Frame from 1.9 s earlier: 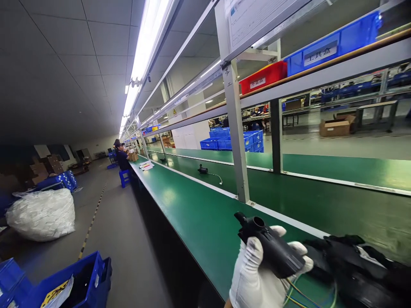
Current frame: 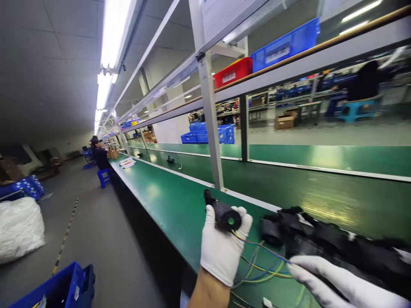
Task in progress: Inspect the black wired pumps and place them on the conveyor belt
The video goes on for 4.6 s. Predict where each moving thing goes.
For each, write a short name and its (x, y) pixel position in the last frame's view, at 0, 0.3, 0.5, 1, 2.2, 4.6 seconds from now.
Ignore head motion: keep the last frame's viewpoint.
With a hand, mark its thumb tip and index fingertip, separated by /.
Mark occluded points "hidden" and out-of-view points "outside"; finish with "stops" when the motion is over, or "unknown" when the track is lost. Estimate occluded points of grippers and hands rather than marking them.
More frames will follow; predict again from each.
black wired pump: (225, 216) (227, 221) (230, 224) (248, 243) (270, 260) (240, 178)
left hand: (209, 206)/(226, 208) (214, 212)/(226, 205) (219, 212)/(238, 214) (241, 235)/(249, 223) (282, 278)/(235, 220) (210, 232)/(210, 225)

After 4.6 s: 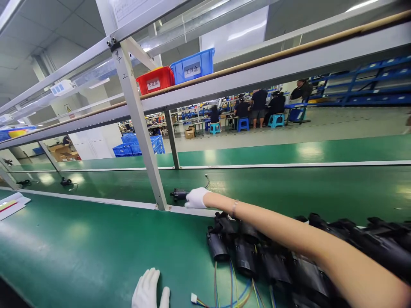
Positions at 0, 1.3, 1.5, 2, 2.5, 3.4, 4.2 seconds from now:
black wired pump: (180, 196) (158, 243) stops
black wired pump: (217, 246) outside outside outside outside outside outside
left hand: (161, 285)/(158, 271) outside outside/(202, 294) outside outside outside outside
right hand: (188, 208)/(191, 205) outside outside outside outside outside outside

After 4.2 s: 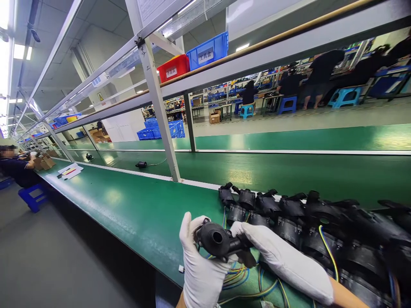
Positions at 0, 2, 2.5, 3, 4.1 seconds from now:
black wired pump: (216, 240) (228, 167) stops
black wired pump: (236, 214) (235, 216) (232, 206) (236, 237) (222, 235)
right hand: (237, 226)/(242, 255) (219, 207)/(222, 203) (217, 195)/(223, 193) (247, 205)/(242, 215) (253, 216)/(253, 241)

